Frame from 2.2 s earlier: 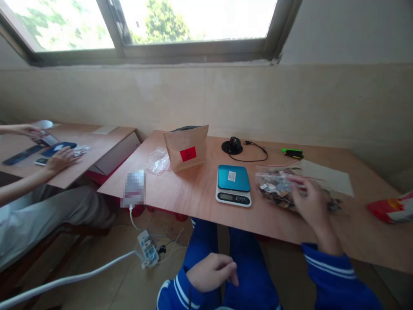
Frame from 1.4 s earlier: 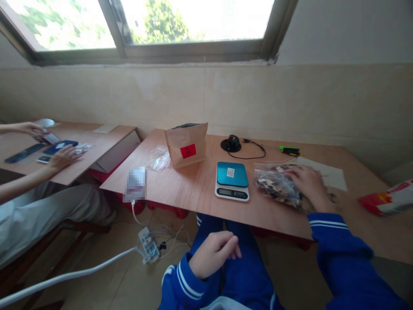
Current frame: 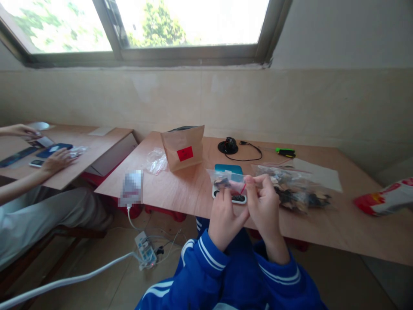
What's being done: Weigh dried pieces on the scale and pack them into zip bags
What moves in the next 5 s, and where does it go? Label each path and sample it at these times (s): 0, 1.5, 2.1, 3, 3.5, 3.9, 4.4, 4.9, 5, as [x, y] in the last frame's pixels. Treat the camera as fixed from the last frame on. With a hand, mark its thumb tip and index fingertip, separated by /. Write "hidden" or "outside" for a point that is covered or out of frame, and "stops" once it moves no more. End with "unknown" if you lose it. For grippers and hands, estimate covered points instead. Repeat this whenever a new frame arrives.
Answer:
clear zip bag of dried pieces: [228, 184] [207, 181] [206, 182] [210, 185] [214, 189] [213, 187] [212, 186] [212, 188] [211, 189]
left hand: [249, 206]/[240, 194] [218, 188]/[218, 196] [219, 189]/[219, 198] [216, 188]/[217, 199] [215, 189]/[213, 200] [216, 190]/[212, 200] [218, 191]/[215, 200] stops
right hand: [247, 178]/[248, 186] [219, 191]/[211, 182] [221, 189]/[213, 198] [218, 189]/[213, 188] [218, 191]/[214, 194] [215, 195]/[213, 193] [218, 193]/[217, 193] [219, 193]/[216, 186] [222, 191]/[220, 186]

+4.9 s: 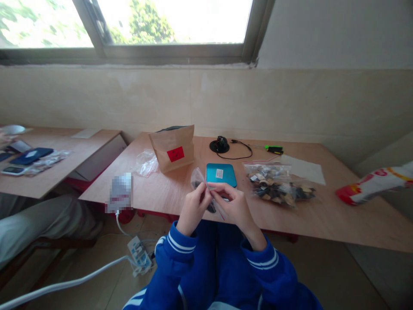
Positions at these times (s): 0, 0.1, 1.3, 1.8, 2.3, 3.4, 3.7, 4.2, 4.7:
clear zip bag of dried pieces: [204, 188] [203, 189] [208, 180] [210, 183] [204, 179] [181, 188] [176, 190] [168, 187] [168, 187]
brown paper pouch with red label: [174, 149] [174, 149] [174, 149] [174, 149] [174, 149] [174, 149] [174, 149] [175, 149] [192, 165]
handful of dark and tan dried pieces: hidden hidden hidden hidden hidden [208, 176] [218, 177] [230, 178] [218, 153]
left hand: [209, 191]/[208, 198] [209, 192]/[206, 200] [199, 177]/[203, 177] [205, 171]/[203, 176] [197, 168]/[197, 173] unknown
right hand: [211, 192]/[208, 186] [214, 191]/[212, 185] [217, 178]/[212, 171] unknown

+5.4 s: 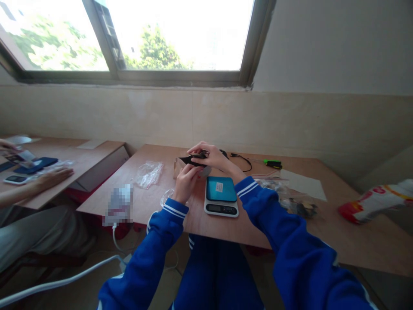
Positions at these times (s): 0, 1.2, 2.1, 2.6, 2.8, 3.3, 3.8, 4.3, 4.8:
clear zip bag of dried pieces: [168, 199] [175, 205] [183, 195] [187, 194] [188, 193] [188, 193] [190, 194] [176, 188] [177, 189]
left hand: [199, 171]/[205, 169] [170, 195]/[167, 202] [177, 189]/[181, 185] [178, 188]/[182, 186] [179, 188]/[183, 185] [176, 193]/[182, 190] [181, 191]/[186, 188] [170, 181]/[173, 186] [169, 184]/[173, 187]
right hand: [192, 160]/[191, 154] [179, 203]/[175, 201] [189, 191]/[188, 191] [181, 196]/[182, 199] [181, 199]/[183, 197] [183, 198]/[185, 198] [180, 200]/[178, 198] [187, 190]/[189, 191] [182, 197]/[184, 195]

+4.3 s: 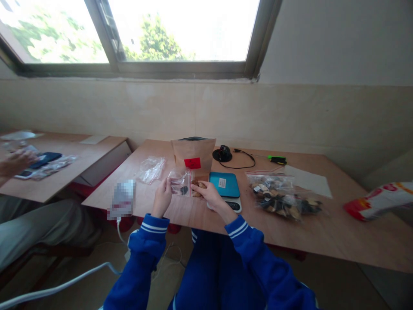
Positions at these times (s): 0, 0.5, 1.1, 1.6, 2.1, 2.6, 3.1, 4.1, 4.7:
clear zip bag of dried pieces: [180, 183] [181, 185] [154, 160] [154, 167] [159, 169] stops
brown paper pouch with red label: [193, 158] [193, 158] [193, 158] [193, 158] [193, 158] [195, 165] [187, 174] [186, 173] [192, 164]
handful of tan dried pieces: [197, 188] [195, 191] [204, 188] [207, 188] [217, 187] [211, 149] [202, 159] hidden hidden
left hand: [173, 177]/[176, 182] [172, 179]/[176, 183] [142, 158]/[146, 159] [157, 172]/[156, 167] [171, 159]/[170, 148] [194, 162]/[197, 158] [195, 179]/[201, 178] [190, 172]/[192, 169] [193, 163]/[184, 141]
right hand: [190, 186]/[192, 187] [185, 192]/[187, 191] [199, 186]/[200, 186] [201, 186]/[201, 185] [210, 183]/[208, 183] [204, 148]/[201, 149] [196, 160]/[191, 157] [186, 158]/[186, 154] [276, 179]/[275, 179]

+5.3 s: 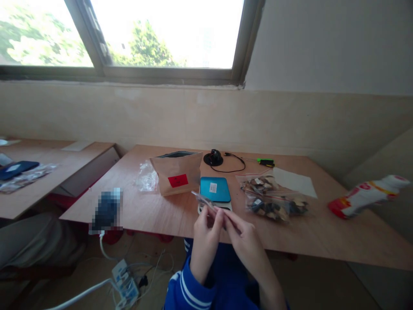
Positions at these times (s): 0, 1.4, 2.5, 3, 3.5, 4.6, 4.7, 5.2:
clear zip bag of dried pieces with white sticker: [210, 209] [202, 221] [210, 224] [227, 208] [206, 209] [200, 208] [198, 207] [187, 202]
left hand: [220, 210]/[219, 218] [210, 218]/[211, 226] [214, 229]/[213, 242] [206, 218]/[207, 212] [200, 214]/[206, 204] [190, 207]/[194, 201] [189, 207]/[193, 201] [179, 201]/[192, 198]
right hand: [222, 216]/[213, 208] [217, 224]/[207, 213] [223, 219]/[219, 222] [252, 198]/[251, 202] [216, 206]/[210, 201] [191, 201]/[189, 200] [189, 203]/[188, 200] [192, 187]/[190, 189]

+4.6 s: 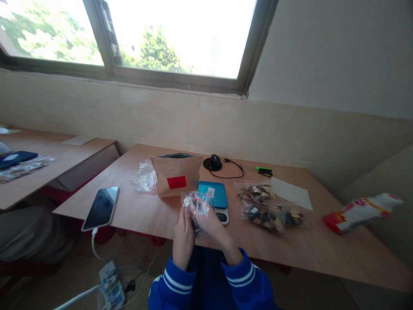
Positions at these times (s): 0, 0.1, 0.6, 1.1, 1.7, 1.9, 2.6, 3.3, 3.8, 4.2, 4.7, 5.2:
clear zip bag of dried pieces with white sticker: [197, 211] [195, 211] [186, 205] [183, 201] [178, 194] [176, 188] [177, 187] [176, 181] [173, 179] [172, 179] [180, 178] [183, 194]
brown paper pouch with red label: [177, 176] [177, 176] [177, 176] [177, 176] [177, 176] [177, 176] [176, 168] stops
handful of dark and tan dried pieces: hidden hidden [199, 196] [193, 184] [197, 144] [187, 147] [182, 152] [181, 150] hidden hidden hidden hidden
left hand: [187, 210]/[191, 204] [186, 209]/[190, 204] [177, 203]/[189, 201] [175, 202]/[184, 193] [174, 194]/[162, 176] [170, 185]/[166, 160] [172, 181]/[178, 168] [169, 178]/[173, 163] [164, 179]/[165, 160] [153, 171]/[158, 164] [164, 171]/[173, 163] [175, 174]/[181, 170]
right hand: [189, 204]/[186, 202] [186, 206]/[186, 203] [191, 190]/[189, 191] [196, 167]/[194, 169] [195, 133]/[194, 134] [181, 137]/[180, 137] [172, 136]/[171, 139] [175, 158]/[170, 152] [186, 148]/[180, 146] [186, 176]/[181, 176] [172, 187]/[167, 180] [168, 212]/[166, 190]

